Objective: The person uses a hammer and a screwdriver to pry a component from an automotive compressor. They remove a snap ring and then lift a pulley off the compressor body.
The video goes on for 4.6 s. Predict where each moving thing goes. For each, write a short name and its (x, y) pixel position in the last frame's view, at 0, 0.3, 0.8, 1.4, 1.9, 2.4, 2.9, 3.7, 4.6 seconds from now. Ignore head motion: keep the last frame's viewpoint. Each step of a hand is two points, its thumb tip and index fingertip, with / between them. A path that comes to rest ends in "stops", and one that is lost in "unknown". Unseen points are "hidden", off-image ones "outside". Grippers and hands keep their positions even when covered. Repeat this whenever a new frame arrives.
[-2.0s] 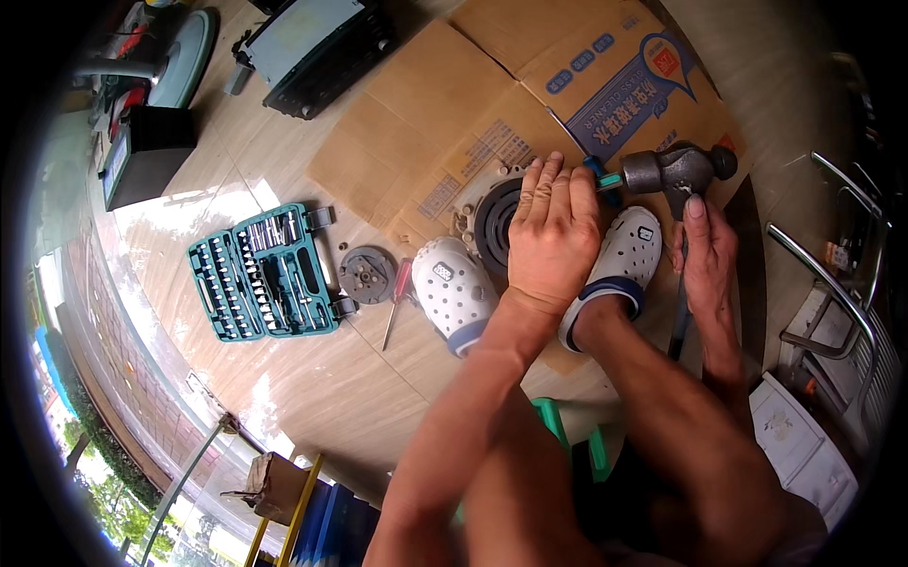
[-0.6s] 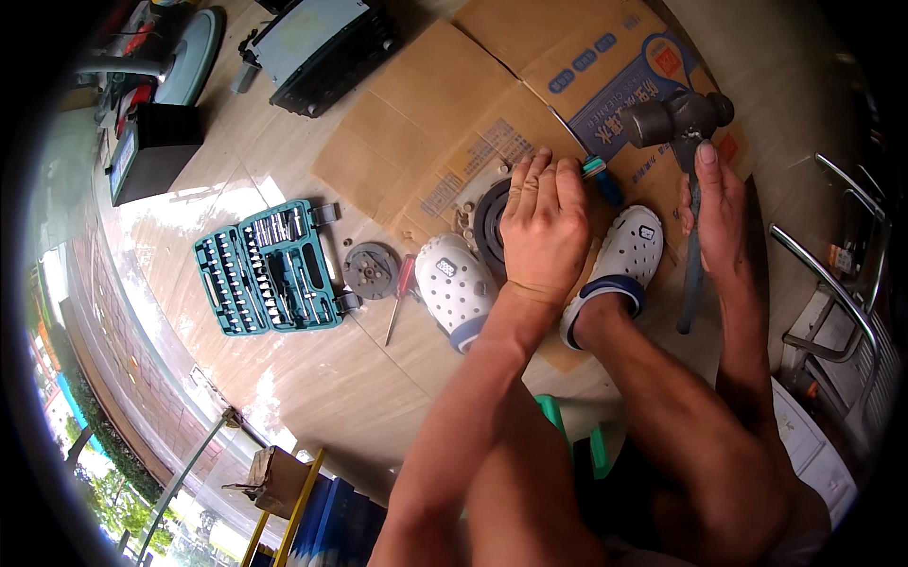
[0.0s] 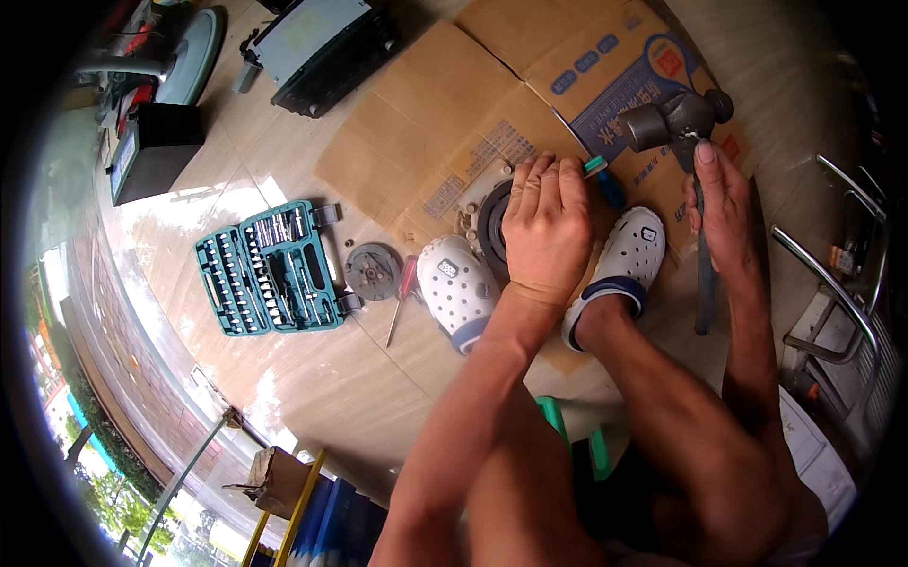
ball-peen hammer: (691, 153) (688, 154) (667, 154) (654, 156) (671, 230) stops
small green-handled screwdriver: (593, 166) (591, 166) (588, 168) (568, 183) (568, 183) (578, 190) (564, 192) (561, 187) (577, 189)
automotive compressor with black pulley: (499, 224) (499, 224) (499, 224) (499, 224) (526, 228) (522, 229) (523, 230) (521, 232) (528, 227)
left hand: (570, 191)/(567, 162) (570, 191)/(565, 162) (575, 193)/(563, 162) (556, 305)/(460, 221) (557, 272)/(482, 192) (545, 274)/(480, 189) (547, 273)/(480, 195) (542, 272)/(489, 188) (530, 262)/(494, 181)
right hand: (696, 149)/(683, 182) (691, 151)/(678, 178) (678, 144)/(665, 173) (640, 163)/(663, 139) (616, 152)/(608, 114) (559, 207)/(574, 197) (553, 205)/(578, 198) (553, 200)/(566, 187) (560, 204)/(578, 198)

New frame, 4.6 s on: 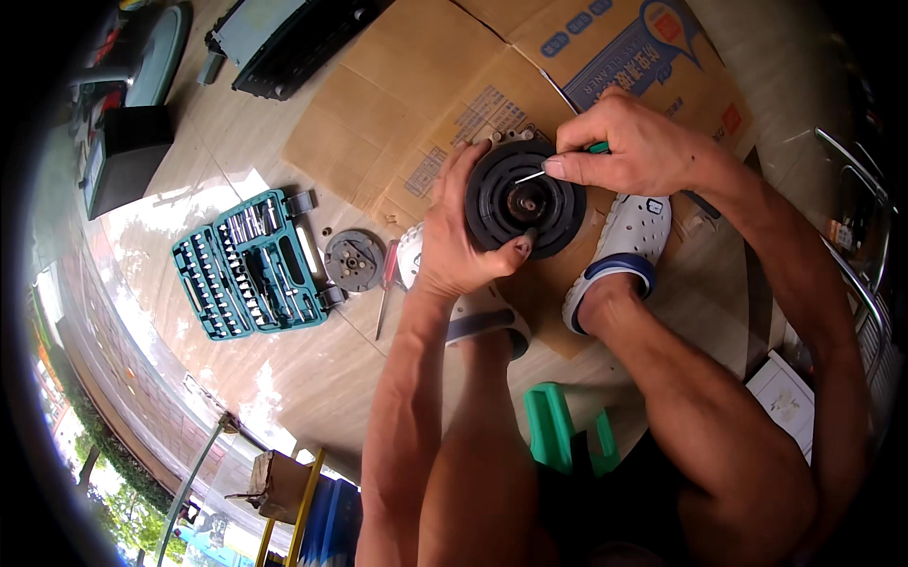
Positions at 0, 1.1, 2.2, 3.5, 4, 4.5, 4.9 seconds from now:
small green-handled screwdriver: (579, 155) (609, 147) hidden hidden hidden hidden hidden
large blue-handled screwdriver: (567, 99) (567, 99) (567, 99) (627, 111) (700, 213) (652, 239) (673, 223)
automotive compressor with black pulley: (524, 200) (520, 202) (521, 202) (521, 167) stops
left hand: (526, 241)/(481, 151) (519, 248)/(445, 176) (539, 231)/(471, 172) (521, 268)/(501, 220) (713, 285)/(754, 269) (690, 286)/(710, 269) (699, 267)/(713, 250)
right hand: (560, 173)/(580, 165) (598, 156)/(620, 152) (605, 171)/(595, 136) (609, 121)/(615, 98) (683, 224)/(659, 210) (654, 199)/(644, 209) (660, 172)/(659, 152)

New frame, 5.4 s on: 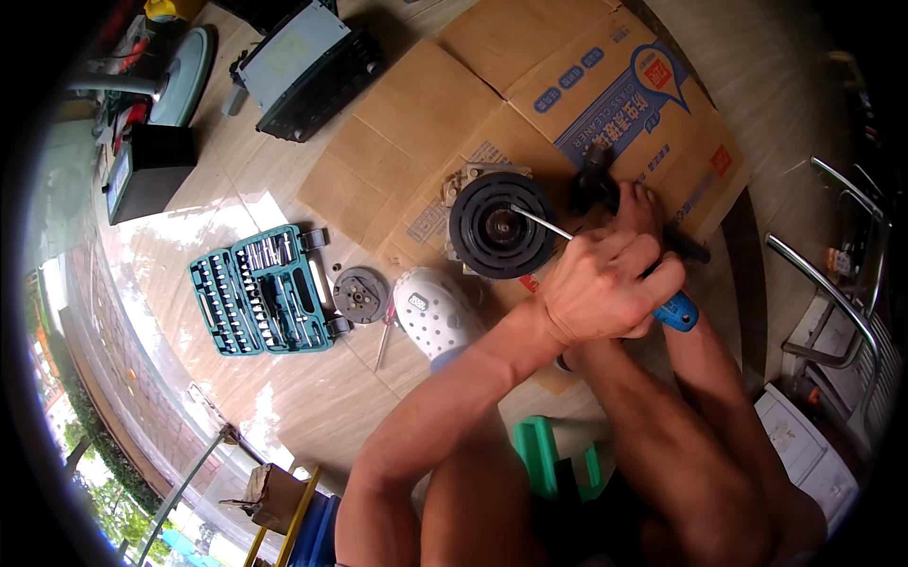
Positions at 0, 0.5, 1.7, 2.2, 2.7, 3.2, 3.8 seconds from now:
ball-peen hammer: (607, 190) (723, 247) (756, 343) (781, 408) outside (794, 367) (739, 329)
large blue-handled screwdriver: (610, 264) (610, 260) (611, 257) (606, 231) (605, 220) (635, 230) (609, 248)
left hand: (649, 299)/(658, 275) (644, 293)/(649, 267) (641, 282)/(648, 258) (632, 252)/(628, 232) (639, 251)/(640, 225) (643, 261)/(649, 244) (633, 285)/(640, 251)
right hand: (613, 212)/(625, 195) (734, 258)/(711, 256) (763, 356)/(713, 333) (733, 372)/(729, 338) (742, 440)/(720, 417) (804, 333)/(764, 352) (764, 347)/(711, 335)

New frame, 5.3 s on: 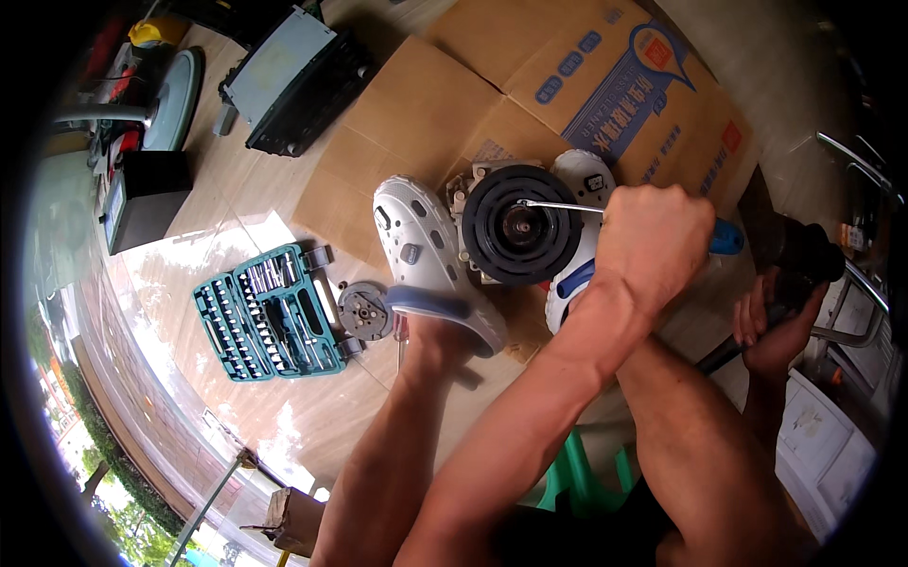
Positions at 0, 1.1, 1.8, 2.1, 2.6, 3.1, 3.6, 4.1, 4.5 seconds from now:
ball-peen hammer: (789, 283) (804, 228) (807, 197) (798, 183) (786, 182) (816, 173) (787, 173) (774, 149) (796, 137)
large blue-handled screwdriver: (636, 218) (635, 190) (639, 173) (635, 169) (627, 167) (633, 165) (634, 162) (621, 159) (625, 144)
left hand: (675, 241)/(670, 237) (673, 187)/(666, 181) (663, 152)/(660, 149) (663, 150)/(658, 143) (663, 147)/(654, 135) (666, 146)/(658, 133) (664, 140)/(652, 122) (687, 148)/(671, 143) (678, 120)/(663, 114)
right hand: (817, 274)/(768, 295) (829, 216)/(784, 247) (824, 172)/(782, 213) (824, 161)/(784, 205) (814, 160)/(779, 209) (831, 153)/(792, 189) (809, 142)/(770, 181) (802, 129)/(767, 170) (814, 119)/(783, 163)

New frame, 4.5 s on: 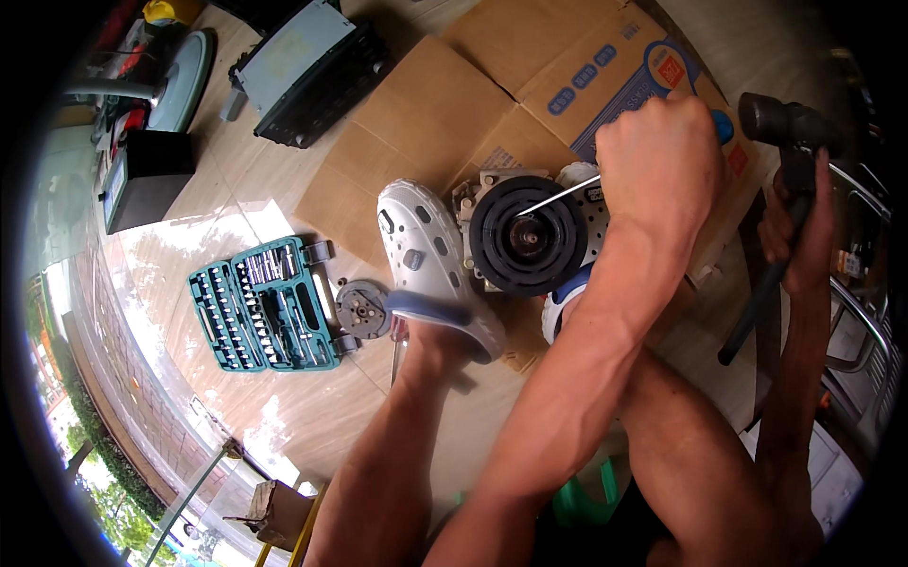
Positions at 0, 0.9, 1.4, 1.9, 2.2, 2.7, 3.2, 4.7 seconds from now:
ball-peen hammer: (799, 167) (778, 129) (775, 76) (813, 90) (787, 71) (748, 86) (721, 40) outside
large blue-handled screwdriver: (631, 164) (612, 155) (613, 148) (643, 140) (619, 141) (596, 143) (573, 139) (564, 127)
left hand: (685, 145)/(672, 137) (676, 134)/(657, 123) (669, 117)/(651, 110) (675, 116)/(656, 112) (664, 112)/(642, 105) (660, 104)/(635, 99) (673, 90)/(655, 91) (606, 68)/(588, 68)
right hand: (818, 151)/(784, 192) (804, 103)/(782, 155) (785, 62)/(778, 120) (787, 72)/(779, 129) (777, 57)/(772, 115) (764, 48)/(764, 108) (785, 18)/(783, 73) outside

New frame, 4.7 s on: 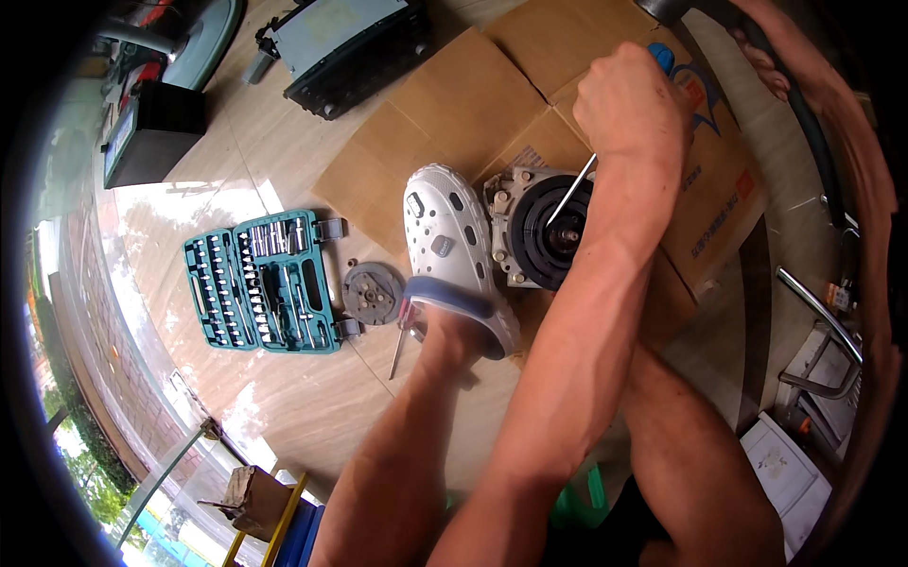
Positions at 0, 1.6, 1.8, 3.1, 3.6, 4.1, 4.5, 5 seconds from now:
ball-peen hammer: (731, 17) outside (748, 2) hidden hidden outside outside outside
large blue-handled screwdriver: (610, 133) (599, 130) (598, 126) (557, 121) (542, 122) (533, 123) (527, 124) (520, 125)
left hand: (657, 86)/(640, 83) (633, 70)/(619, 69) (631, 70)/(615, 70) (623, 58)/(602, 64) (597, 54)/(571, 63) (588, 61)/(557, 61) (575, 57)/(552, 61) (558, 56)/(541, 62)
right hand: outside/(720, 33) outside outside outside outside outside outside outside

